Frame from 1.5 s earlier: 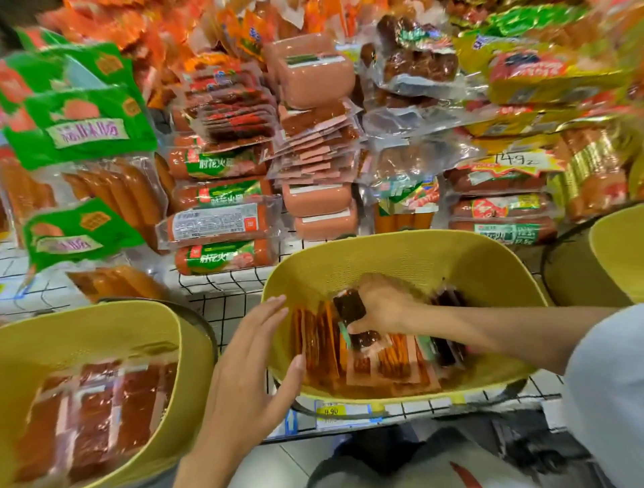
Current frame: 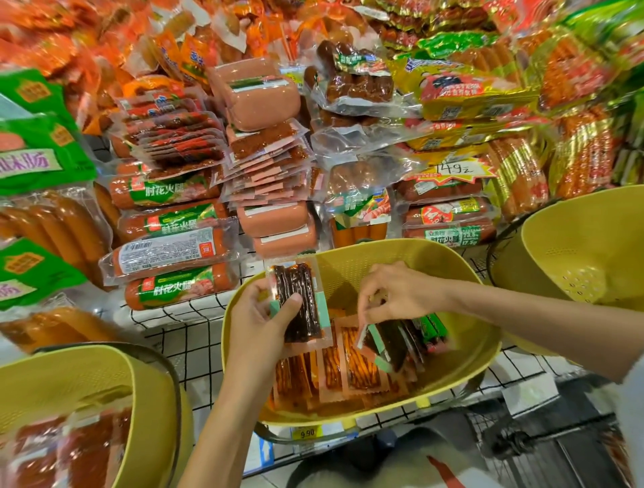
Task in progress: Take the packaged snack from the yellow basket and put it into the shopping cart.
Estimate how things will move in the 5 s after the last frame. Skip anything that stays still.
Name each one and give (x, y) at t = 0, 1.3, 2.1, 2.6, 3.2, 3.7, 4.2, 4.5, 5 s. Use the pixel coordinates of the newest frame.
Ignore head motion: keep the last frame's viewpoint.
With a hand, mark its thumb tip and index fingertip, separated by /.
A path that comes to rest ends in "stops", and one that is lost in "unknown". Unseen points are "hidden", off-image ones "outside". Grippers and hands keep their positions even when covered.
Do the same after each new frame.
stack of dark snack packets with green edges: (298, 304) (327, 321) (299, 328) (299, 328) (269, 326) (248, 328) (224, 326) (225, 330) (281, 313)
left hand: (297, 294)/(288, 277) (297, 278)/(317, 290) (311, 329)/(304, 292) (315, 327)/(306, 292) (281, 322)/(276, 284) (256, 323)/(252, 291) (234, 314)/(219, 286) (236, 319)/(221, 290) (270, 298)/(270, 280)
right hand: (358, 320)/(360, 324) (315, 272)/(316, 273) (410, 322)/(395, 319) unknown

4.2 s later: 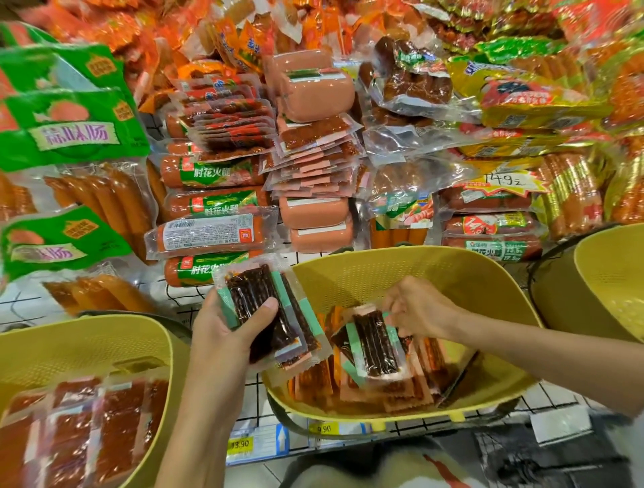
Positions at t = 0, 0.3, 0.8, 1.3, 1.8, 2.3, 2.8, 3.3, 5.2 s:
stack of dark snack packets with green edges: (265, 313) (267, 317) (323, 306) (280, 322) (282, 324) (308, 313) (284, 311) (314, 284) (313, 305)
left hand: (274, 302)/(261, 274) (277, 307)/(263, 277) (312, 291)/(312, 274) (290, 304)/(273, 271) (293, 302)/(272, 272) (314, 299)/(306, 275) (288, 300)/(279, 275) (287, 247)/(308, 239) (323, 292)/(313, 273)
right hand: (388, 316)/(383, 313) (406, 293)/(394, 300) (346, 252)/(341, 264) (352, 337)/(392, 337) (378, 290)/(370, 292) (335, 264)/(345, 292) (372, 329)/(374, 307) (321, 277)/(338, 284) unknown

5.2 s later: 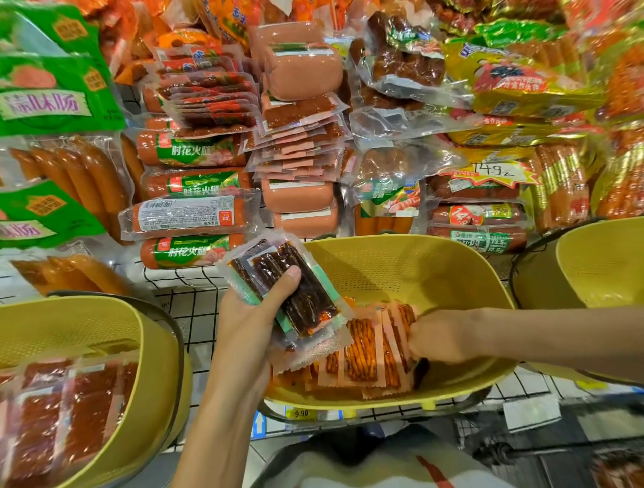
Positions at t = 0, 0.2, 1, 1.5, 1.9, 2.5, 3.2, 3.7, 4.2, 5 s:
stack of dark snack packets with green edges: (289, 292) (282, 294) (348, 285) (353, 294) (367, 300) (409, 307) outside outside outside outside
stack of dark snack packets with green edges: hidden hidden hidden (387, 281) (399, 286) (492, 317) outside outside outside outside
left hand: (299, 279)/(290, 259) (289, 277)/(280, 255) (332, 239)/(346, 229) (370, 309)/(357, 246) (370, 304)/(349, 233) (420, 302)/(380, 238) outside outside outside outside

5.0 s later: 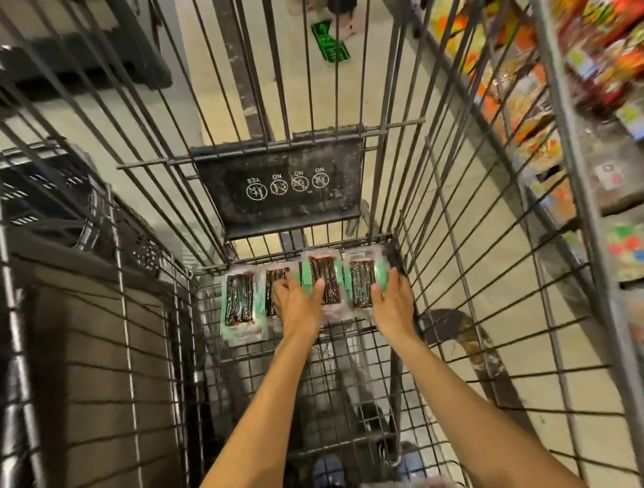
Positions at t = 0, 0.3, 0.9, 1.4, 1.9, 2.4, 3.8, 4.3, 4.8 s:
left hand: (320, 278)/(293, 272) (295, 324)/(283, 307) unknown
right hand: (379, 282)/(393, 267) (389, 328)/(387, 304) unknown

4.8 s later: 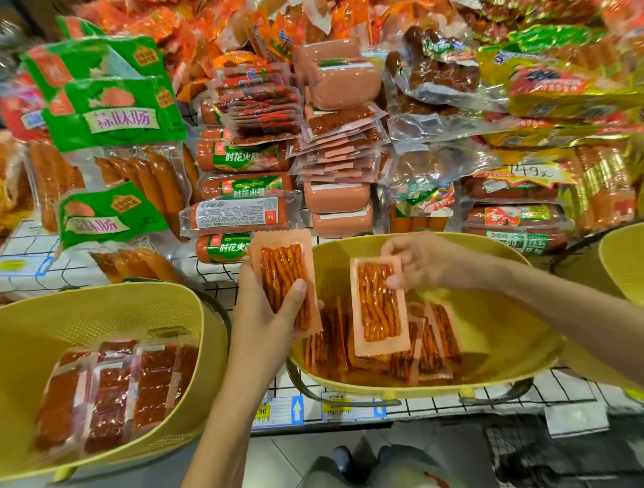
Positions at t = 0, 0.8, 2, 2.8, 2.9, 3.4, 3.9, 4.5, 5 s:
stack of orange snack stick packets: (285, 282) (275, 296) (287, 294) (285, 305) (299, 309) (286, 300) (265, 303) (318, 295) (346, 295)
left hand: (302, 280)/(289, 260) (283, 296)/(270, 275) (301, 288)/(294, 273) (300, 295)/(299, 279) (310, 296)/(320, 288) (304, 310)/(302, 284) (286, 307)/(272, 282) (307, 262)/(340, 282) (419, 306)/(366, 260)
right hand: (385, 285)/(383, 271) (345, 326)/(351, 328) (364, 324)/(378, 307) (392, 274)/(374, 254) (389, 262)/(386, 232) (379, 281)/(365, 268) (359, 325)/(359, 310) (354, 305)/(345, 298) (386, 286)/(337, 287)

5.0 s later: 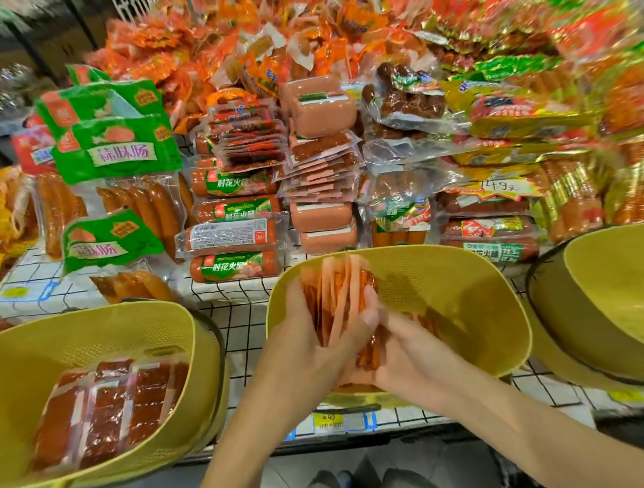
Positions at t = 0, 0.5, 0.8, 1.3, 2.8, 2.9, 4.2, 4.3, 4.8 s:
stack of orange snack stick packets: (330, 307) (351, 321) (351, 317) (373, 307) outside outside outside outside outside
stack of orange snack stick packets: hidden (393, 320) (399, 320) (448, 331) outside outside outside outside outside
left hand: (381, 309)/(340, 271) (371, 317)/(368, 264) (366, 326)/(369, 278) (409, 326)/(376, 284) outside outside outside outside outside
right hand: (355, 294)/(315, 298) (400, 295)/(349, 298) (412, 305)/(357, 297) (450, 330)/(411, 297) outside outside outside outside outside

